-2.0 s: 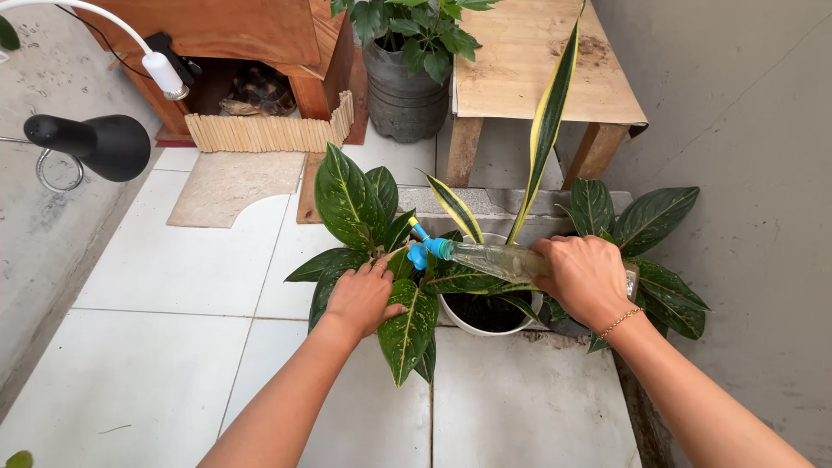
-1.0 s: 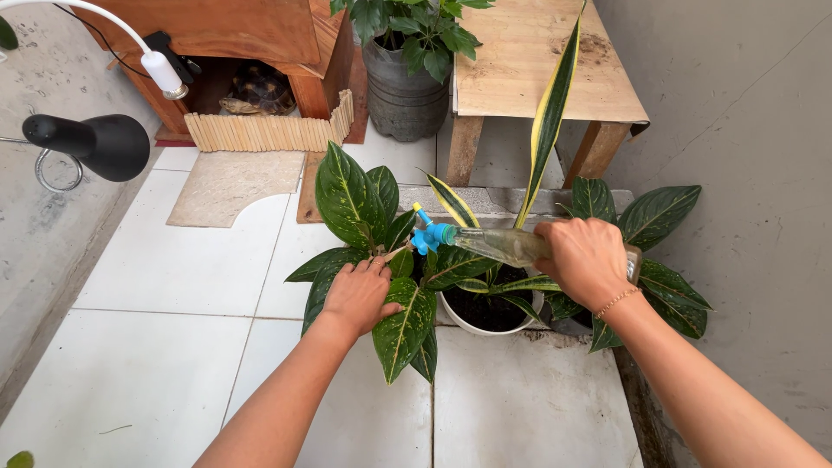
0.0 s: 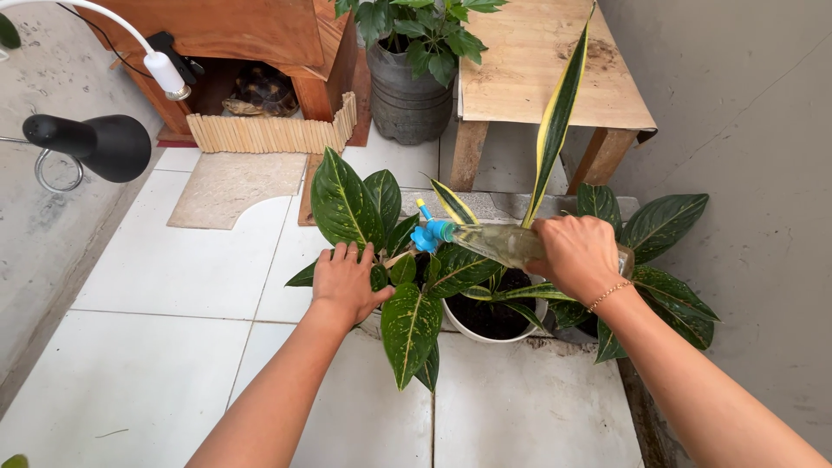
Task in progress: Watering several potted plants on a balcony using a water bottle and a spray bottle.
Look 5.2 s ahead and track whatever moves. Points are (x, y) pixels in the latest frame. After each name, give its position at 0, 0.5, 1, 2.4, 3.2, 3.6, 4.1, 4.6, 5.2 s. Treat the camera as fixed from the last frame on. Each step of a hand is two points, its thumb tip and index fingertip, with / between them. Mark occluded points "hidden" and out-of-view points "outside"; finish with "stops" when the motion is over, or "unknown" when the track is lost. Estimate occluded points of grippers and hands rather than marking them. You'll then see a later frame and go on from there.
clear glass bottle: (526, 248) (505, 264) (497, 265) (523, 241) (526, 241) (512, 250) (528, 242) (511, 214) (518, 215)
blue flower-shaped sprinkler nozzle: (430, 234) (397, 256) (390, 261) (415, 220) (425, 222) (403, 236) (427, 234) (408, 203) (422, 206)
left hand: (393, 292)/(366, 243) (334, 272)/(349, 249) (338, 271)/(355, 242) (342, 276)/(357, 247) (342, 278)/(357, 248) (343, 276)/(358, 249) (339, 283)/(352, 258) stops
right hand: (529, 268)/(545, 243) (511, 288)/(513, 251) (503, 286)/(506, 253) (524, 266)/(534, 230) (529, 263)/(542, 235) (513, 273)/(523, 240) (534, 269)/(544, 227) (510, 239)/(523, 203) (522, 237)/(531, 203)

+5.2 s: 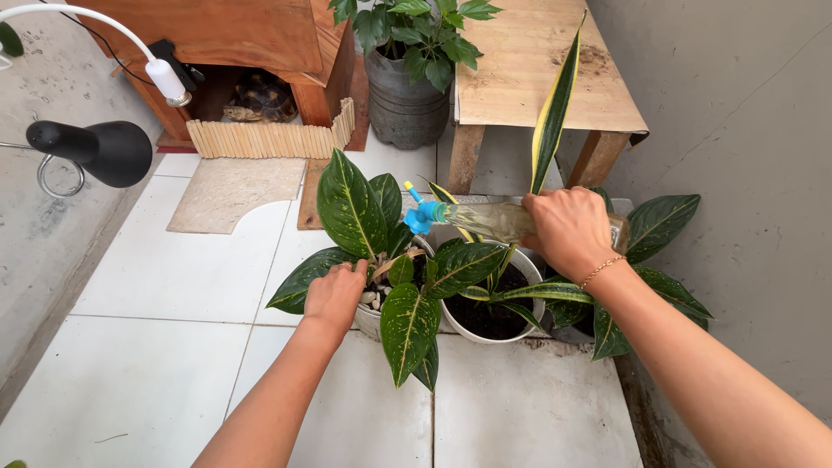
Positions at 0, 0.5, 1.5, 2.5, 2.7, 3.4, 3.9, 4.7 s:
clear glass bottle: (520, 222) (529, 252) (524, 254) (513, 217) (515, 218) (533, 234) (582, 221) hidden
blue flower-shaped sprinkler nozzle: (424, 214) (425, 248) (423, 259) (414, 213) (420, 213) (428, 225) (458, 175) outside
left hand: (341, 296)/(355, 270) (342, 300)/(364, 262) (426, 330)/(367, 288) (421, 328)/(360, 280) (421, 329)/(361, 281) (425, 315)/(372, 258) (445, 273)/(392, 231) unknown
right hand: (524, 244)/(532, 210) (534, 271)/(544, 248) (534, 275)/(534, 243) (519, 238)/(529, 213) (522, 239)/(532, 215) (537, 254)/(540, 221) (589, 252)/(607, 210) unknown

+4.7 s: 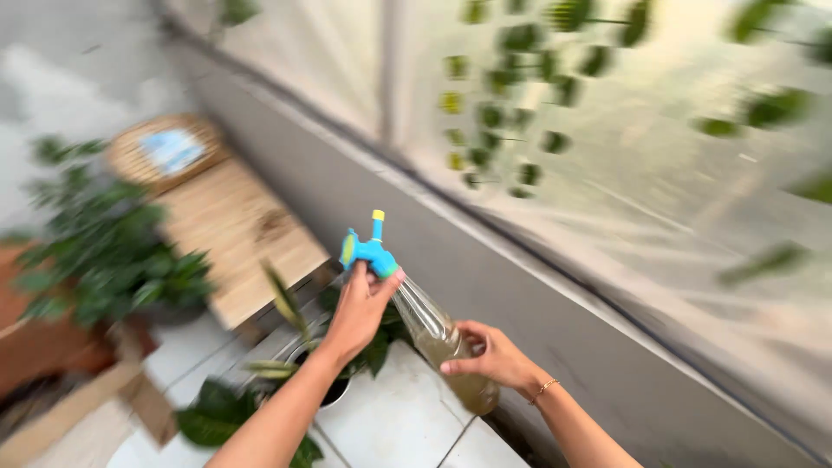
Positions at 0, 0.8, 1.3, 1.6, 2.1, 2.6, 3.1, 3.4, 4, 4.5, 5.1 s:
clear glass bottle: (445, 344) outside outside hidden hidden hidden hidden hidden outside outside outside
blue flower-shaped sprinkler nozzle: (368, 252) outside hidden hidden hidden hidden hidden hidden hidden outside outside
left hand: (400, 273)/(386, 256) outside unknown
right hand: (444, 369)/(446, 331) outside unknown

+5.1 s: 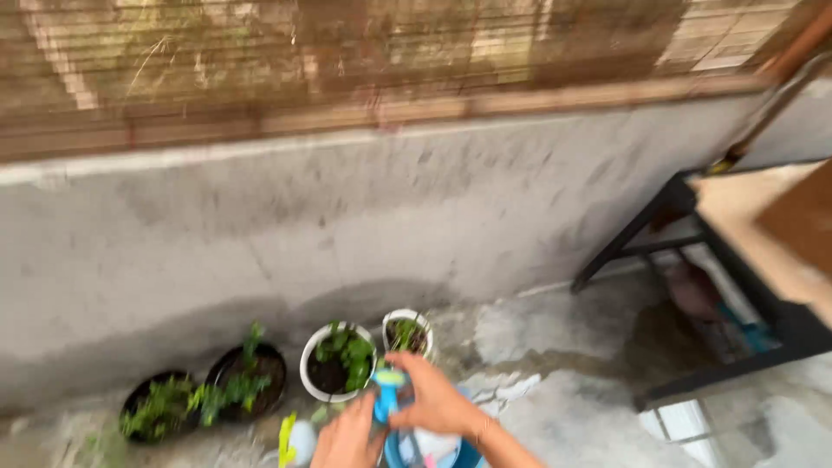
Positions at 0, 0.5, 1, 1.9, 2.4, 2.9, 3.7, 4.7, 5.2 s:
clear glass bottle: (336, 415) (370, 444) (373, 448) (382, 436) (376, 436) (375, 436) (377, 437) (387, 443) (386, 440)
blue flower-shaped sprinkler nozzle: (387, 391) (391, 373) (388, 380) (400, 411) (385, 415) (384, 423) hidden (383, 455) (383, 455)
pale pink plastic water dipper: (434, 446) (434, 446) (434, 446) (434, 446) (434, 446) (434, 446) (446, 437) (456, 435) (441, 427)
left hand: (387, 434)/(375, 386) (392, 401)/(381, 380) (392, 405)/(382, 389) (392, 414)/(385, 393) (381, 416)/(378, 394) (381, 412)/(377, 388) (387, 421)/(381, 399) (397, 433)/(385, 406) (398, 419)/(388, 400)
right hand: (393, 421)/(386, 358) (397, 388)/(392, 356) (395, 393)/(388, 366) (406, 410)/(411, 406) (393, 423)/(388, 409) (386, 427)/(386, 414) (457, 437)/(462, 432) (480, 417)/(484, 419) (454, 408)/(462, 391)

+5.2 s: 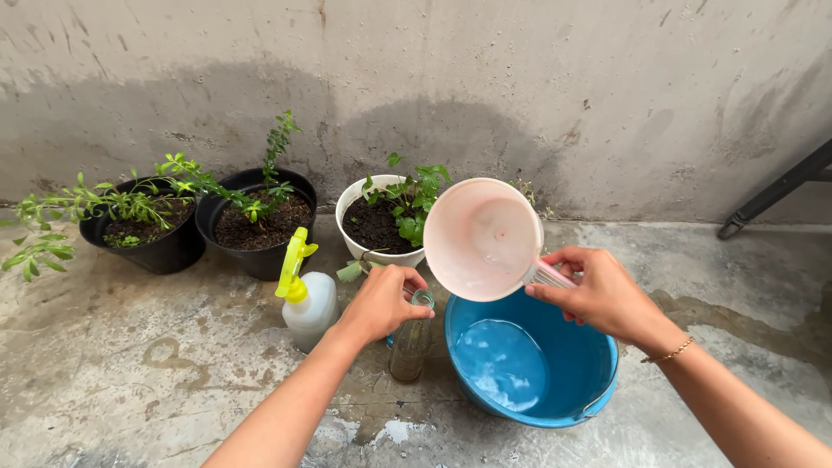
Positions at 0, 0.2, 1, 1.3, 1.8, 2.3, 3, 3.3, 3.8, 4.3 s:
pale pink plastic water dipper: (482, 239) (472, 235) (476, 238) (473, 236) (471, 235) (468, 230) (458, 224) (453, 222) (454, 219) (448, 215)
right hand: (523, 291)/(539, 274) (513, 286)/(530, 268) (517, 292)/(531, 267) (511, 289)/(529, 261) (514, 291)/(526, 261) (511, 288)/(526, 257) (504, 287)/(519, 251) (501, 286)/(514, 249) stops

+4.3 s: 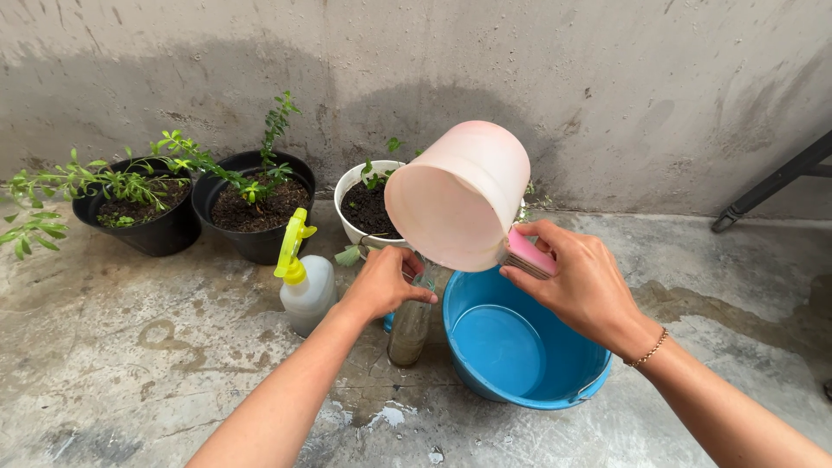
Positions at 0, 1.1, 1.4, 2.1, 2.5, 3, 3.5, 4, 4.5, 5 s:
clear glass bottle: (411, 326) (403, 311) (402, 311) (406, 314) (407, 323) stops
pale pink plastic water dipper: (458, 196) (521, 331) (507, 339) (496, 226) (475, 217) (462, 216) (454, 213) (451, 215) (445, 212) (442, 209)
left hand: (434, 302)/(414, 276) (419, 281)/(394, 261) (416, 289)/(394, 261) (421, 283)/(408, 256) (416, 260)/(414, 255) (414, 258)/(411, 256) (411, 259)/(408, 258) (411, 263)/(407, 261) (407, 263)/(403, 260) (402, 262)/(401, 259)
right hand: (508, 273)/(520, 234) (541, 354)/(546, 351) (538, 366)/(530, 346) (551, 266)/(558, 251) (532, 269)/(539, 242) (517, 273)/(524, 242) (512, 272)/(516, 239) (507, 276)/(511, 241) (504, 276)/(504, 240) (500, 277)/(500, 240)

